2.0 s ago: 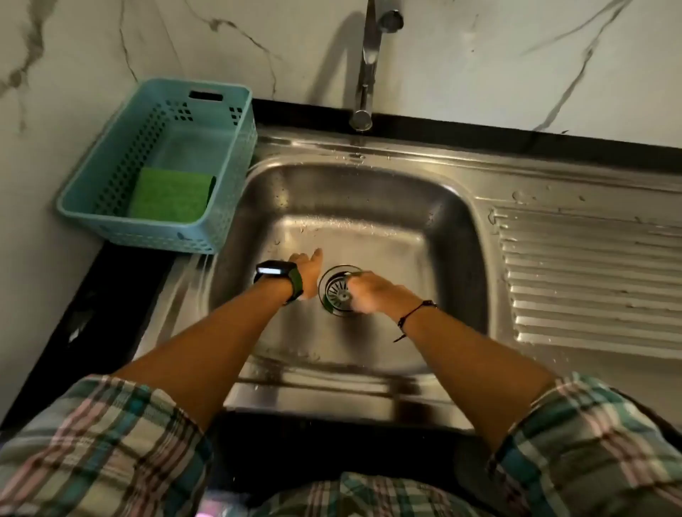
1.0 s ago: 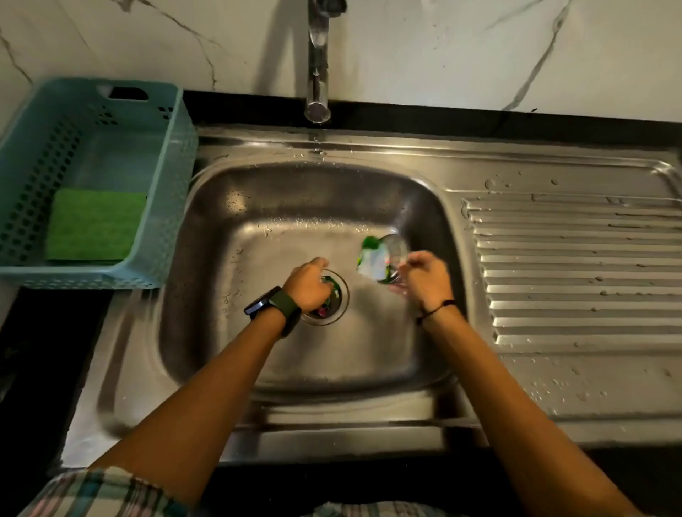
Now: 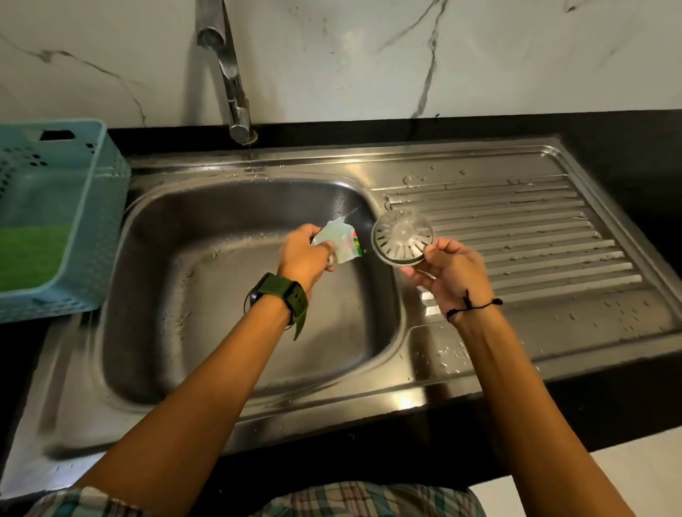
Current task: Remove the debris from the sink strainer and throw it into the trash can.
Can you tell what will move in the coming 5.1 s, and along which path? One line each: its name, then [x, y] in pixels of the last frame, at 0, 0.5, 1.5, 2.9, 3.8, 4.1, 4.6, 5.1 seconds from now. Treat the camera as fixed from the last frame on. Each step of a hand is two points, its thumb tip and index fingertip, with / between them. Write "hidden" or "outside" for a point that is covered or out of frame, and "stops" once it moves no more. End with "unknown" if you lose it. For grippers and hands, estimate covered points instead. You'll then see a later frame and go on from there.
round metal sink strainer: [402, 237] [453, 249] stops
green and white wrapper scraps: [340, 241] [346, 249] [199, 280] [220, 280] [226, 272] [216, 281] [232, 275] [210, 278]
left hand: [327, 242]/[331, 237] [335, 254]/[339, 246] [195, 296]/[201, 287] [223, 294]/[225, 286] [233, 283]/[230, 279] [226, 293]/[225, 288] [241, 288]/[238, 283] [222, 288]/[221, 278]
right hand: [421, 254]/[424, 249] [476, 254]/[473, 252] [259, 317]/[262, 312] [276, 320]/[276, 314] [248, 273]/[240, 269] [274, 293]/[284, 279] [246, 269]/[247, 262] [265, 281]/[261, 275]

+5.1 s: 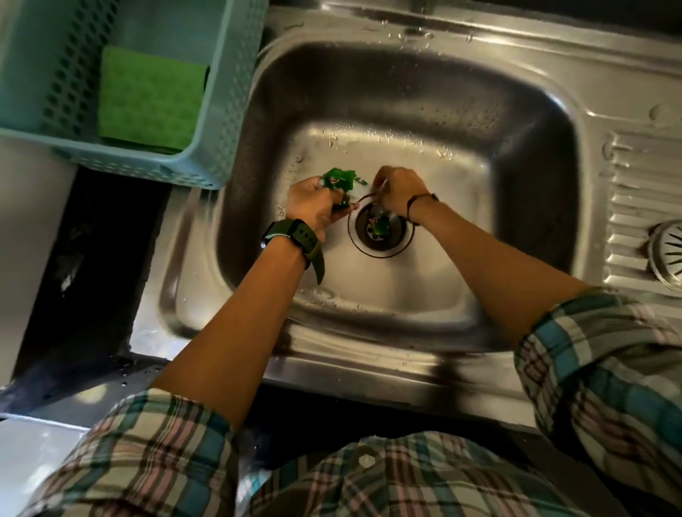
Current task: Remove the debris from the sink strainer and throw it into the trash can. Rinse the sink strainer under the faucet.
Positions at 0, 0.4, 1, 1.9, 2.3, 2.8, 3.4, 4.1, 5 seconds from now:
green and white wrapper scraps: [341, 184] [337, 189] [352, 180] [365, 187] [359, 174] [220, 283] outside [230, 432] hidden
left hand: [344, 196]/[348, 185] [338, 200]/[342, 191] [356, 186]/[360, 172] [368, 198]/[372, 186] [360, 189]/[368, 174] [233, 293]/[214, 287] outside [242, 444]/[241, 440] outside
right hand: [382, 196]/[378, 186] [391, 192]/[388, 190] [369, 182]/[361, 180] [398, 168]/[396, 170] [377, 190]/[359, 183] [218, 291]/[210, 262] outside [234, 426]/[227, 421] [95, 495]/[80, 503]

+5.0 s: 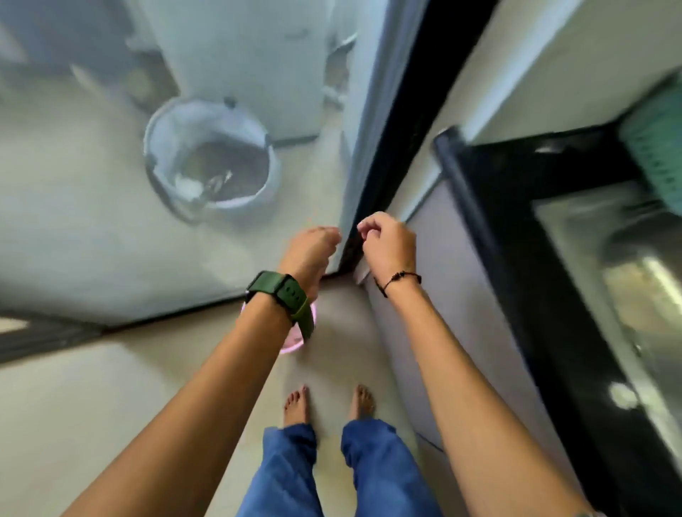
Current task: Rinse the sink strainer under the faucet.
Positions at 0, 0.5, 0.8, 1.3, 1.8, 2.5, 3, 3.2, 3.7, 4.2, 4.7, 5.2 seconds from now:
left hand: [344, 234]/[352, 228] outside outside outside outside outside outside outside outside outside outside outside
right hand: [379, 235]/[359, 228] outside outside outside outside outside outside outside outside outside outside outside

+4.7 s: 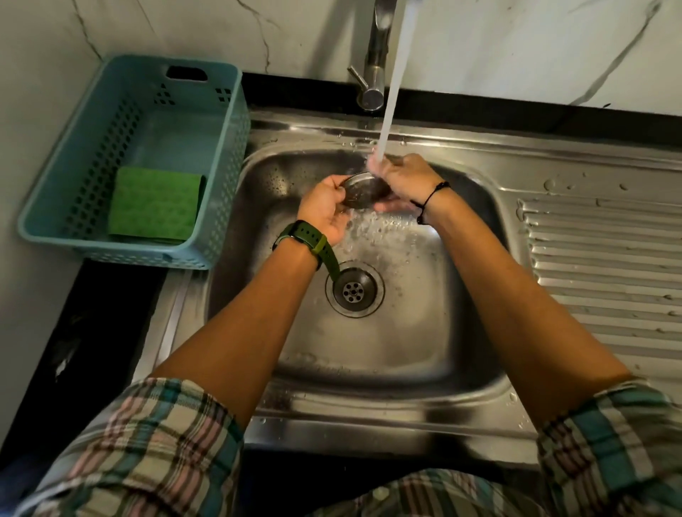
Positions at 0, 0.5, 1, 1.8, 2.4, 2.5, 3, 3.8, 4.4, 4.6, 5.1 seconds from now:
round metal sink strainer: [363, 191] [361, 197] [365, 198] [363, 201] [364, 203] [358, 199] [370, 202] [358, 286] stops
left hand: [343, 198]/[357, 182] [348, 199]/[350, 182] [347, 202]/[353, 185] [352, 204]/[354, 179] [345, 208]/[353, 182] [345, 207]/[346, 183] [356, 208]/[360, 182] [326, 240]/[338, 231] [326, 244]/[335, 237] [327, 247]/[335, 239] [334, 239]/[336, 237]
right hand: [364, 162]/[370, 182] [393, 171]/[375, 172] [371, 173]/[361, 181] [371, 142]/[354, 145] [378, 140]/[359, 153] [376, 138]/[362, 151] [372, 129]/[354, 134] [367, 270]/[367, 257] [374, 268]/[368, 264] [369, 275]/[364, 265] [367, 243]/[350, 250]

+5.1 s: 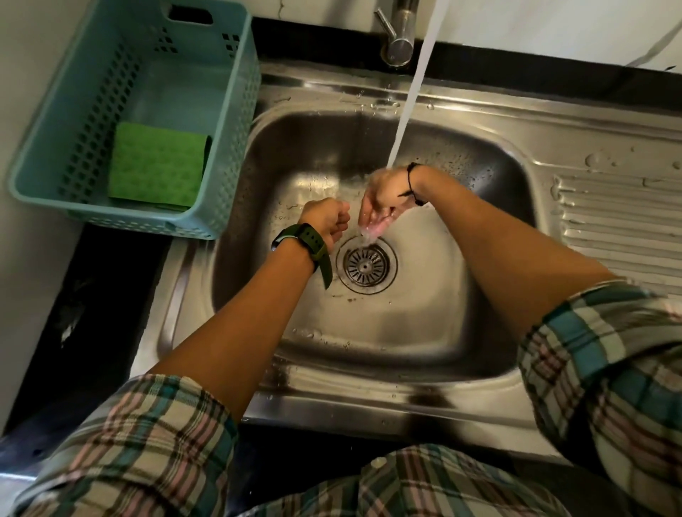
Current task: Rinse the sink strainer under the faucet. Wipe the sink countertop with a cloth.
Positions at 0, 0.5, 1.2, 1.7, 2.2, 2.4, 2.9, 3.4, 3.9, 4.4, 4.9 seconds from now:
chrome faucet lever: [386, 23] [386, 23] [386, 23] [398, 24] stops
green sponge cloth: [159, 165] [159, 165] [159, 165] [159, 165] [159, 165] [159, 165] [159, 165] [128, 158] [120, 108] outside [327, 187]
left hand: [348, 211]/[350, 210] [344, 216]/[359, 203] [376, 172]/[392, 171] [363, 168]/[374, 162] [329, 165]/[330, 135] [316, 187]/[328, 159] [261, 266]/[263, 224] [266, 321]/[264, 278] [256, 307]/[254, 263] [336, 162]/[10, 2] [273, 187]/[302, 143]
right hand: [383, 217]/[364, 224] [389, 179]/[376, 184] [403, 72]/[401, 73] outside/[393, 23] [372, 126]/[349, 125] [331, 123]/[309, 123] [127, 168]/[127, 157] [143, 158]/[146, 153] outside unknown

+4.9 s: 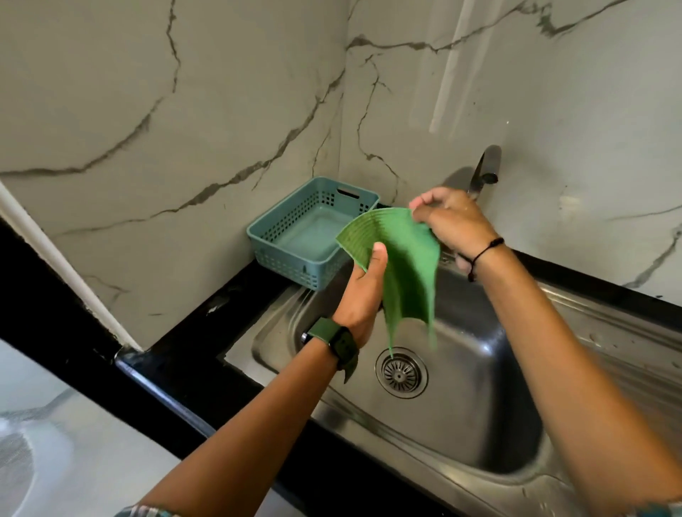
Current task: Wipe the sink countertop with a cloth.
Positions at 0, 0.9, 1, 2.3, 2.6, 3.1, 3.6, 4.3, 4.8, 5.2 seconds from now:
green sponge cloth: [400, 261] [279, 349] [275, 362] [274, 332] [288, 354] [273, 332] [290, 385] [345, 424] [320, 411] [286, 378]
left hand: [382, 242]/[395, 238] [268, 293]/[277, 303] [264, 296]/[269, 304] [275, 330]/[260, 298] [359, 260]/[367, 245] [339, 255]/[352, 230] [278, 325]/[269, 298] [257, 314]/[264, 301] [257, 319]/[269, 308] [289, 333]/[301, 322]
right hand: [411, 211]/[407, 212] [302, 375]/[281, 342] [294, 394]/[275, 362] [271, 369]/[267, 336] [267, 362]/[270, 355] [263, 343]/[269, 315] [312, 410]/[298, 374] [371, 453]/[348, 415] [342, 440]/[328, 400] [288, 384]/[280, 354]

